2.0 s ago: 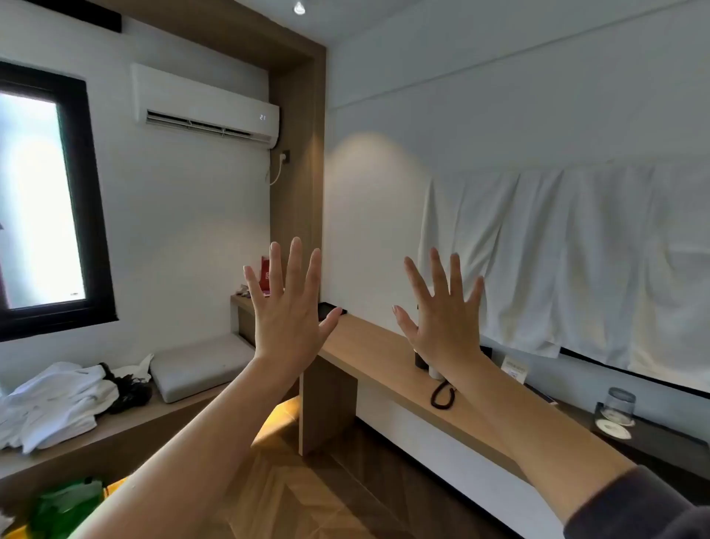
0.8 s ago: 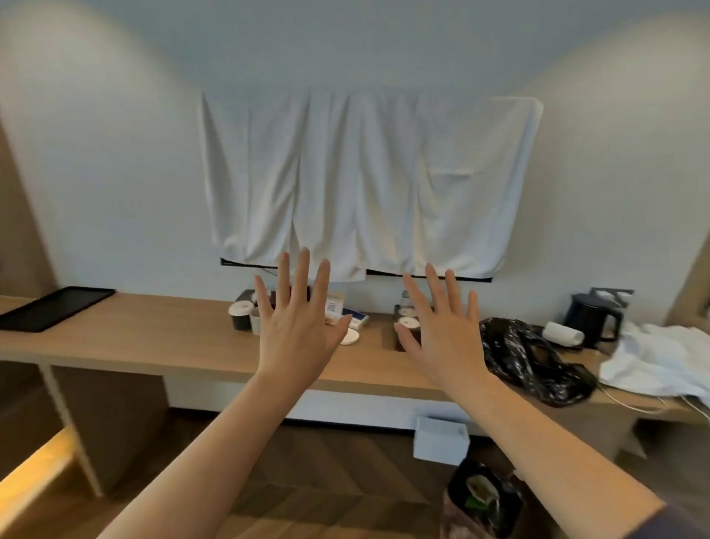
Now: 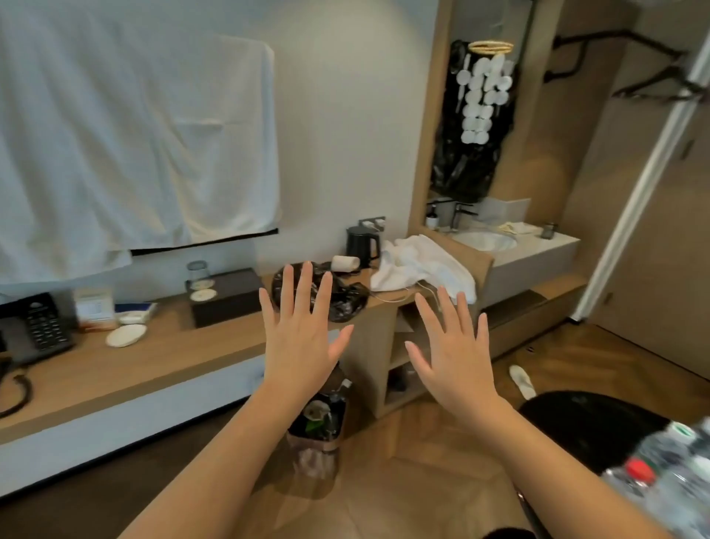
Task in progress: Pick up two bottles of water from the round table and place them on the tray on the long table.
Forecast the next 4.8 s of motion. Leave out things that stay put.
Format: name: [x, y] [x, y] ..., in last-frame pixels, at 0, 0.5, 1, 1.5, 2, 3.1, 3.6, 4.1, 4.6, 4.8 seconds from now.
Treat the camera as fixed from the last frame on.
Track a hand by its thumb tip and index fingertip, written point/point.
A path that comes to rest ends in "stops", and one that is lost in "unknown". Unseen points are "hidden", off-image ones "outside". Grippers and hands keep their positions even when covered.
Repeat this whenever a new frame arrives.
clear ribbed water bottle with white cap: hidden [696, 437] [696, 437] [696, 437] [696, 437] [698, 442] [678, 405] [609, 393] [547, 416] [541, 425]
clear ribbed water bottle with white cap: hidden outside outside outside outside outside outside [677, 388] [593, 422] [585, 437]
left hand: [348, 327]/[324, 276] [466, 380]/[449, 330] [525, 391]/[519, 345] [573, 426]/[574, 380] [630, 424]/[637, 384] outside [696, 386]/[685, 375] [625, 366]/[616, 357] [562, 391]/[555, 384] [556, 401]/[550, 393]
right hand: [407, 339]/[420, 293] [524, 403]/[541, 358] [584, 432]/[614, 397] [664, 489]/outside outside outside outside [684, 371]/[694, 371] [594, 400]/[607, 397] [587, 415]/[600, 412]

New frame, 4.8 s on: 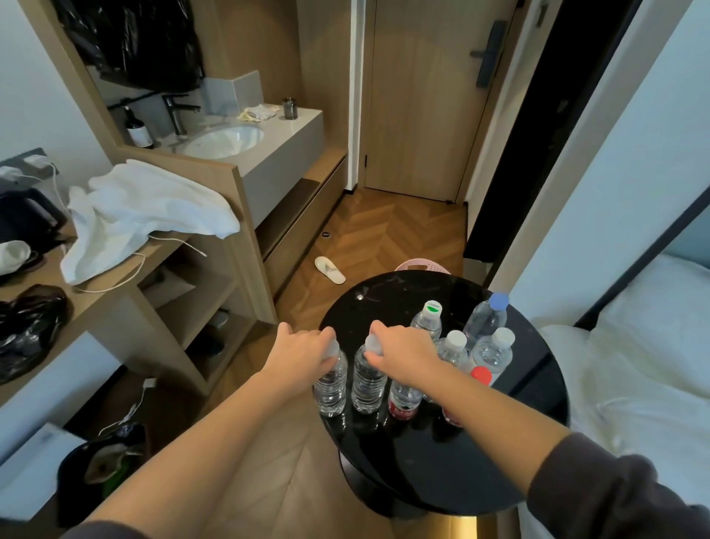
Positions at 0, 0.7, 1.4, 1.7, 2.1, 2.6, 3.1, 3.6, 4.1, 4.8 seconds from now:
clear ribbed water bottle with white cap: [331, 382] [327, 381] [335, 380] [333, 382] [332, 383] [268, 324] [98, 295] outside hidden hidden
clear ribbed water bottle with white cap: [369, 377] [364, 377] [371, 377] [370, 389] [371, 388] [354, 325] [285, 249] [92, 318] outside hidden
left hand: [335, 349]/[328, 340] [332, 372]/[329, 345] [339, 409]/[333, 375] [340, 410]/[334, 378] [340, 410]/[332, 381] [291, 365]/[281, 337] [172, 342]/[120, 310] outside unknown
right hand: [365, 346]/[376, 333] [361, 375]/[380, 358] [353, 406]/[366, 379] [349, 413]/[365, 388] [347, 412]/[362, 394] [319, 370]/[340, 333] [229, 315]/[262, 257] [65, 433]/[52, 376] unknown

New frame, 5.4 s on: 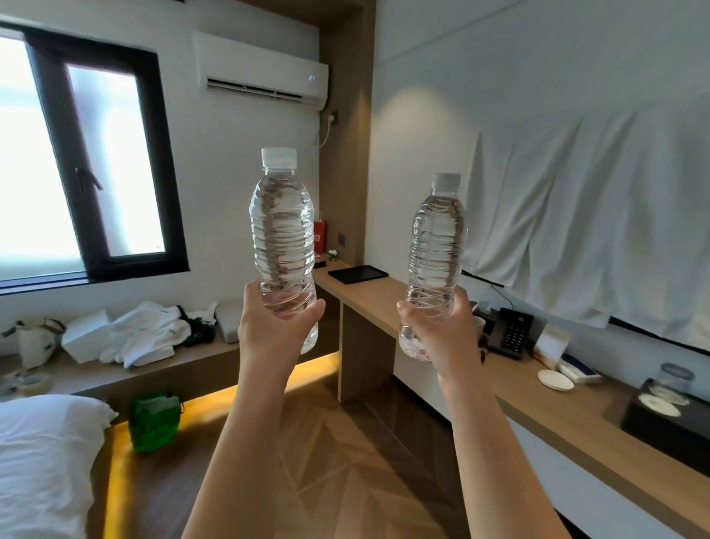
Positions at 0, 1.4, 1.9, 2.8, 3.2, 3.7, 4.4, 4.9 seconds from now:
clear ribbed water bottle with white cap: [284, 250] [294, 256] [308, 251] [305, 234] [317, 231] [324, 231] [336, 242] [344, 258]
clear ribbed water bottle with white cap: [434, 267] [394, 256] [385, 248] [351, 231] [356, 228] [352, 224] [353, 232] [360, 250]
left hand: [321, 301]/[275, 275] [320, 279]/[295, 265] [330, 265]/[311, 255] [313, 240]/[304, 232] [323, 237]/[314, 229] [328, 232]/[319, 226] [334, 238]/[330, 234] [342, 253]/[340, 250]
right hand: [399, 304]/[428, 283] [371, 276]/[392, 265] [366, 265]/[383, 255] [337, 242]/[349, 234] [342, 237]/[353, 232] [341, 232]/[351, 224] [342, 237]/[350, 230] [348, 253]/[358, 251]

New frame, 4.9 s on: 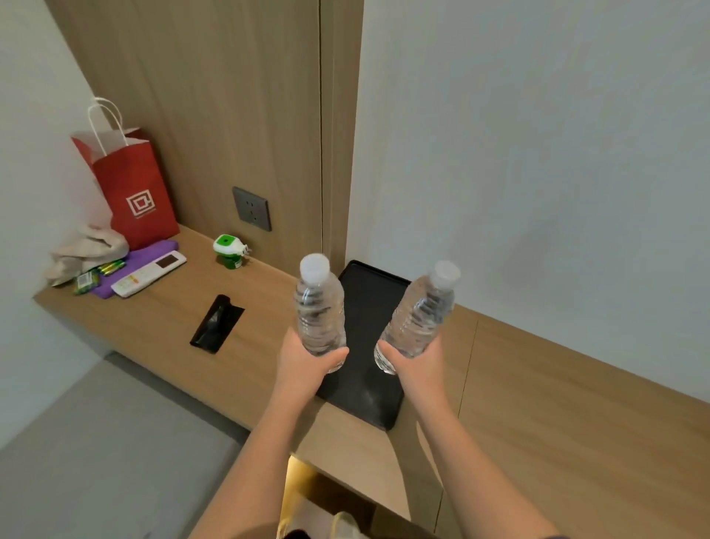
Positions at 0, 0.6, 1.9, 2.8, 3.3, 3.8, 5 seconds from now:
clear ribbed water bottle with white cap: [321, 313] [331, 328] [357, 288] [357, 276] [357, 276] [357, 276] hidden
clear ribbed water bottle with white cap: [417, 318] [385, 329] [393, 292] [389, 283] [389, 283] [389, 283] hidden
left hand: [348, 351]/[320, 323] [336, 351]/[327, 321] [353, 302]/[345, 286] [334, 329]/[323, 297] [377, 408]/[375, 360] outside unknown
right hand: [377, 345]/[407, 317] [357, 349]/[382, 328] [371, 314]/[392, 303] [371, 349]/[401, 325] [421, 441]/[464, 416] outside unknown

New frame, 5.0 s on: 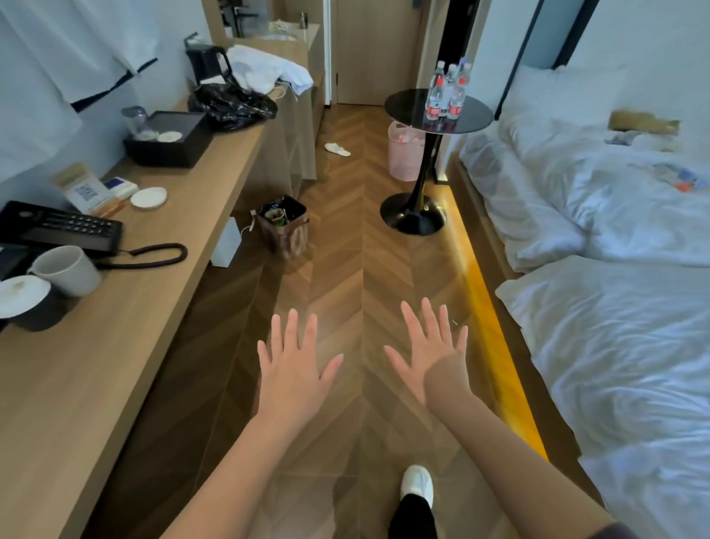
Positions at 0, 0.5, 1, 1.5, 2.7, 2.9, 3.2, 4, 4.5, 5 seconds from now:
left hand: [338, 350]/[310, 311] [419, 274]/[389, 248] [427, 218]/[403, 198] [419, 161]/[402, 144] [445, 100]/[430, 90] [440, 93]/[427, 84] [438, 76]/[427, 67] [444, 63]/[437, 52] [444, 69]/[441, 65] [432, 71]/[430, 66]
right hand: [387, 340]/[406, 300] [447, 272]/[455, 239] [453, 225]/[459, 202] [440, 170]/[450, 152] [462, 105]/[466, 93] [458, 99]/[463, 87] [452, 84]/[459, 72] [458, 59]/[462, 50] [455, 65]/[455, 64] [465, 64]/[468, 65]

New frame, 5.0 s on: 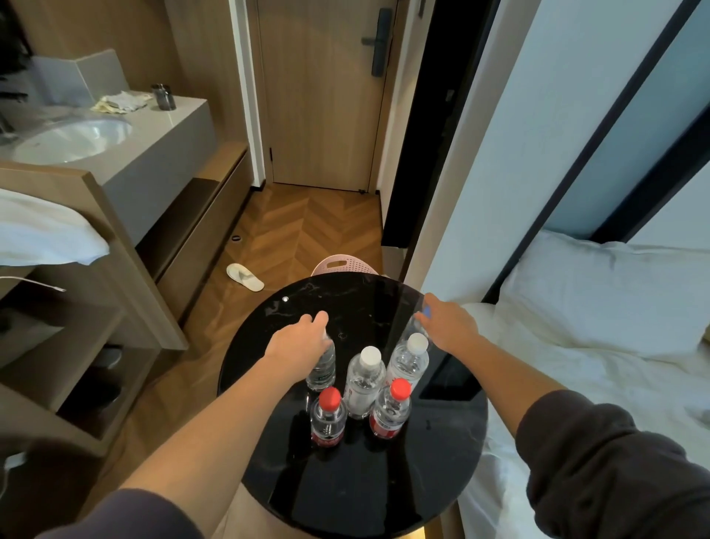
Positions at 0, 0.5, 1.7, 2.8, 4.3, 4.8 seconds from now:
water bottle with green-and-white cap and green label: [321, 361] [281, 437] [279, 462] [269, 431] hidden hidden
water bottle with blue cap: [416, 330] [432, 417] [371, 459] [383, 425] hidden hidden
left hand: [322, 341]/[319, 321] [292, 405]/[283, 391] [292, 507]/[265, 438] [284, 481]/[262, 443] unknown
right hand: [420, 309]/[428, 312] [438, 381]/[453, 386] [343, 506]/[382, 450] [336, 470]/[362, 435] unknown

